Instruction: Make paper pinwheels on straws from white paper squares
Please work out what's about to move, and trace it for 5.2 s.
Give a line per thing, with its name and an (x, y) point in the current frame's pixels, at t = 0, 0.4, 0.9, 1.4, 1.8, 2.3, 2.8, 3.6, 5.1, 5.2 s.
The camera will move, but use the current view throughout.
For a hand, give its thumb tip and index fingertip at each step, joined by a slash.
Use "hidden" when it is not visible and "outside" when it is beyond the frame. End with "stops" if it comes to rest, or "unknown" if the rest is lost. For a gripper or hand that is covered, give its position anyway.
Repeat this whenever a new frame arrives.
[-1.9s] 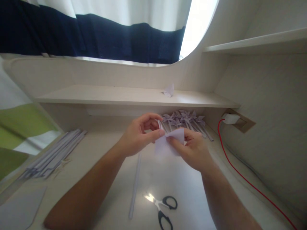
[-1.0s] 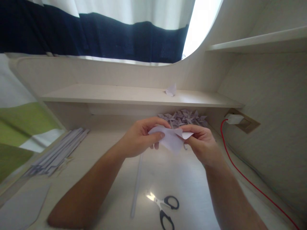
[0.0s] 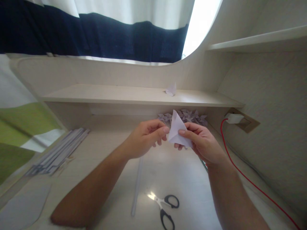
white paper square: (178, 130) (181, 126) (182, 129) (179, 130) (178, 130) (176, 131) (182, 137) (184, 132) (178, 131) (178, 131)
left hand: (170, 129)/(168, 137) (170, 130)/(170, 129) (168, 128)/(166, 121) (169, 130)/(169, 122) (166, 132)/(174, 130) (163, 130)/(171, 128) (167, 133)/(177, 135) (171, 133)/(169, 138) (165, 131)/(169, 125) (165, 131)/(168, 126)
right hand: (179, 131)/(176, 132) (181, 129)/(178, 125) (181, 125)/(178, 129) (182, 125)/(173, 128) (179, 128)/(173, 132) (177, 130)/(171, 131) (172, 139)/(171, 140) (178, 135)/(178, 130) (187, 127)/(184, 129) (189, 126)/(185, 130)

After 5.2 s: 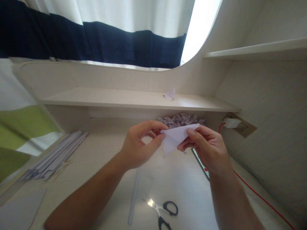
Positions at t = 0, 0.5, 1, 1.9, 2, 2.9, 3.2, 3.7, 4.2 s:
white paper square: (177, 136) (176, 138) (175, 137) (173, 135) (173, 134) (174, 125) (175, 130) (176, 135) (178, 136)
left hand: (163, 136)/(167, 130) (162, 135)/(167, 131) (160, 135)/(168, 132) (165, 131)/(163, 131) (165, 131)/(164, 131) (167, 129)/(164, 126) (169, 135)/(168, 133) (169, 136)/(169, 135) (170, 137)/(170, 135)
right hand: (187, 131)/(183, 135) (192, 130)/(186, 128) (190, 132)/(188, 131) (187, 134)/(187, 131) (187, 133)/(187, 132) (189, 128)/(190, 129) (183, 133)/(182, 129) (183, 133)/(181, 132) (182, 133)/(177, 135)

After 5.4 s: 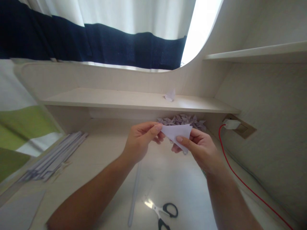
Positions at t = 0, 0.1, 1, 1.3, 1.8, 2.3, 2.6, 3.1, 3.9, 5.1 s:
white paper square: (178, 135) (177, 134) (172, 133) (172, 134) (171, 139) (171, 133) (173, 132) (174, 139) (171, 145) (165, 127)
left hand: (161, 126)/(165, 131) (160, 125)/(163, 130) (171, 141)/(173, 140) (171, 143)/(173, 139) (170, 138)/(166, 142) (169, 134)/(167, 137) (170, 136)/(168, 140) (170, 140)/(168, 143) (167, 144)/(164, 148) (160, 130)/(155, 139)
right hand: (176, 138)/(174, 138) (174, 140)/(173, 144) (178, 138)/(179, 138) (184, 135)/(183, 139) (180, 137)/(180, 141) (174, 140)/(176, 145) (176, 139)/(176, 145) (181, 136)/(180, 139) (185, 134)/(186, 137) (172, 141)/(170, 148)

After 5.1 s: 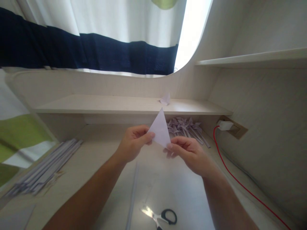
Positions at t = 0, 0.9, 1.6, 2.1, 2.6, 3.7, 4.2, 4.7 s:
white paper square: (160, 131) (164, 132) (174, 147) (168, 142) (162, 147) (152, 143) (153, 137) (153, 142)
left hand: (155, 134)/(150, 143) (158, 135)/(155, 144) (155, 139)/(160, 138) (153, 139)/(160, 137) (161, 142)/(161, 143) (150, 125)/(147, 129) (144, 123)/(147, 123) (149, 132)/(150, 128)
right hand: (167, 145)/(166, 152) (170, 144)/(171, 144) (180, 142)/(178, 143) (172, 138)/(168, 144) (164, 149)/(167, 159) (167, 147)/(167, 153) (169, 143)/(172, 150) (169, 145)/(171, 152)

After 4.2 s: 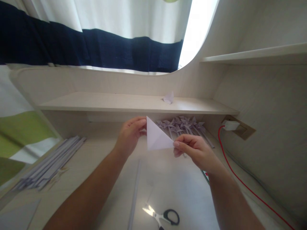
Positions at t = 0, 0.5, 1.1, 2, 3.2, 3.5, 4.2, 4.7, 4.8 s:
white paper square: (156, 137) (156, 142) (155, 144) (166, 146) (168, 132) (160, 125) (171, 136) (173, 138) (173, 139)
black-handled scissors: (160, 218) (160, 218) (160, 218) outside (177, 182) (176, 173) (180, 179) stops
left hand: (147, 121)/(150, 122) (152, 131)/(154, 127) (153, 135)/(151, 132) (160, 140)/(161, 135) (158, 136)/(161, 133) (150, 132)/(151, 127) (163, 140)/(163, 138) (164, 142)/(164, 142) (165, 143)/(165, 142)
right hand: (173, 143)/(176, 151) (173, 145)/(175, 152) (174, 147)/(176, 153) (173, 215)/(174, 216) (173, 211)/(177, 198) (168, 190)/(170, 183) (169, 194)/(173, 193) (169, 194)/(175, 194) (169, 192)/(175, 194)

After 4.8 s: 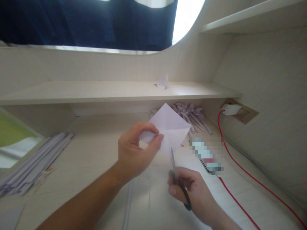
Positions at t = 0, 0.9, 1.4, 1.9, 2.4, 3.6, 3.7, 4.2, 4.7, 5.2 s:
white paper square: (167, 130) (165, 128) (166, 129) (166, 130) (166, 129) (172, 136) (172, 136) (172, 135) (172, 133) (165, 158)
black-handled scissors: (177, 177) (178, 176) (178, 176) (177, 176) (176, 172) (179, 169) (179, 169) (178, 168) (177, 169) (192, 158)
left hand: (157, 135)/(157, 134) (157, 134)/(155, 134) (158, 136)/(156, 136) (157, 135)/(157, 135) (157, 134)/(156, 134) (163, 140)/(163, 140) (163, 140)/(163, 140) (163, 140)/(163, 140) (160, 139)/(162, 134) (159, 149)/(163, 147)
right hand: (164, 190)/(171, 189) (165, 187)/(176, 189) (166, 187)/(175, 189) (167, 186)/(176, 190) (168, 185)/(182, 191) (169, 181)/(180, 187) (170, 181)/(181, 187) (169, 179)/(181, 187) (168, 182)/(178, 187) (174, 167)/(180, 160)

